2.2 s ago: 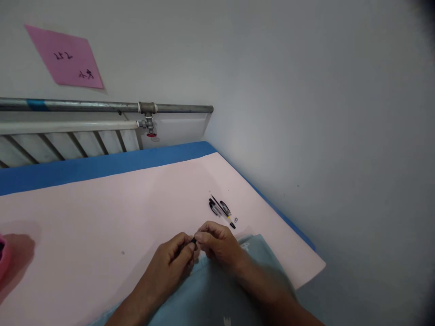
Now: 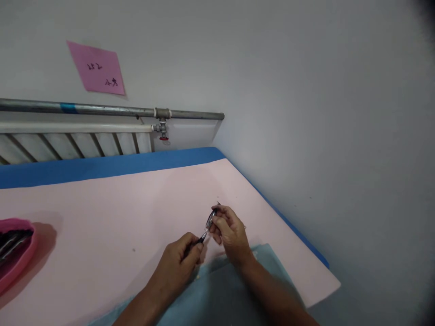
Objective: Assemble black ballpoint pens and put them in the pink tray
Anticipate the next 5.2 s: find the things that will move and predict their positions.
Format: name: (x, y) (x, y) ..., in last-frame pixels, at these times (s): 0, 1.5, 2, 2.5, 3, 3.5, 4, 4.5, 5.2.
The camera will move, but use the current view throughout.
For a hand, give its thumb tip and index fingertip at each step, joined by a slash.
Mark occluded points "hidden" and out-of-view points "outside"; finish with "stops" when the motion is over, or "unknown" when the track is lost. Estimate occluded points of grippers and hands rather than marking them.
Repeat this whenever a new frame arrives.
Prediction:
clear pen barrel with black grip: (231, 216) (231, 216) (231, 216) (229, 213) (229, 209) (195, 229) (182, 253) (186, 232) (191, 242)
thin black ink refill: (232, 212) (232, 212) (232, 212) (232, 212) (232, 212) (232, 212) (227, 212) (226, 207) (218, 214)
right hand: (215, 214)/(214, 207) (234, 218)/(230, 215) (252, 222)/(246, 220) (233, 223)/(230, 219) (233, 218)/(230, 214) (198, 249)/(195, 246) (232, 223)/(226, 217) (224, 215)/(222, 212) (212, 216)/(213, 219)

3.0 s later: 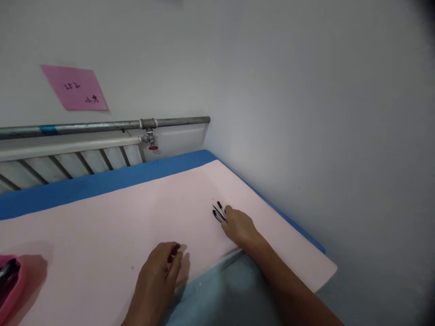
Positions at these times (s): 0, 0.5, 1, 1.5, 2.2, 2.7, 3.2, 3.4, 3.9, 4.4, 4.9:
clear pen barrel with black grip: (223, 211) (189, 237) (178, 264) (180, 242) (186, 252) (185, 252) (186, 254) (186, 254) (183, 252) (181, 250) (177, 248)
thin black ink refill: (218, 211) (218, 211) (221, 215) (217, 211) (208, 220) (209, 222) (209, 223) (207, 225) (188, 243) (184, 247) (178, 244)
small silver pen tip: hidden (240, 226) (240, 226) (240, 226) (240, 226) (240, 226) (240, 226) (240, 226) (240, 224) (240, 222) (186, 237)
left hand: (182, 251)/(181, 249) (183, 239)/(188, 236) (177, 239)/(180, 245) (183, 241)/(188, 241) (188, 251)/(192, 259) (188, 251)/(190, 263) (189, 252)/(192, 260) (189, 254)/(193, 263) (186, 251)/(191, 255) (184, 249)/(189, 247) (179, 248)/(185, 246)
right hand: (229, 219)/(226, 215) (196, 257)/(193, 254) (228, 224)/(222, 219) (218, 218)/(216, 216) (205, 222)/(207, 224) (205, 226)/(206, 226) (205, 226)/(207, 226) (205, 228)/(206, 228) (232, 223)/(231, 224) (240, 225)/(236, 224) (190, 233)/(188, 233)

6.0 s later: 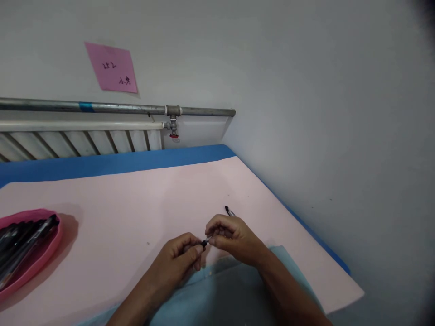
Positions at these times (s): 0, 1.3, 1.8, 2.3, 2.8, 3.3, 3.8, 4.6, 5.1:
clear pen barrel with black grip: (202, 244) (196, 238) (196, 237) (196, 238) (196, 238) (197, 238) (190, 243) (186, 232) (189, 236)
small silver pen tip: (208, 240) (202, 231) (202, 231) (201, 231) (201, 232) (201, 235) (202, 233) (194, 229) (198, 232)
clear and black pen cap: (230, 211) (230, 211) (230, 211) (230, 211) (230, 211) (230, 211) (230, 211) (217, 210) (207, 218)
left hand: (203, 244)/(201, 257) (200, 235)/(196, 250) (200, 235)/(196, 249) (199, 235)/(195, 249) (200, 236)/(196, 250) (200, 237)/(197, 250) (199, 241)/(201, 242) (192, 229)/(196, 227) (195, 233)/(200, 230)
right hand: (212, 238)/(207, 235) (202, 233)/(200, 229) (201, 234)/(198, 230) (201, 233)/(199, 230) (201, 232)/(199, 231) (201, 231)/(199, 231) (200, 228)/(200, 232) (218, 212)/(216, 208) (207, 218)/(207, 211)

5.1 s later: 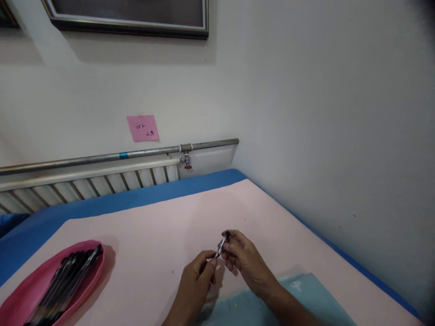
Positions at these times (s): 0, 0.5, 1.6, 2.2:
clear pen barrel with black grip: (210, 262) (213, 261) (188, 252) (64, 266)
clear and black pen cap: (224, 242) (221, 249) (193, 243) (70, 254)
left hand: (215, 258)/(219, 256) (215, 262)/(221, 260) (190, 249)/(194, 249) (65, 262)/(70, 261)
right hand: (224, 241)/(223, 235) (222, 241)/(221, 247) (217, 244)/(215, 244) (213, 254)/(212, 252)

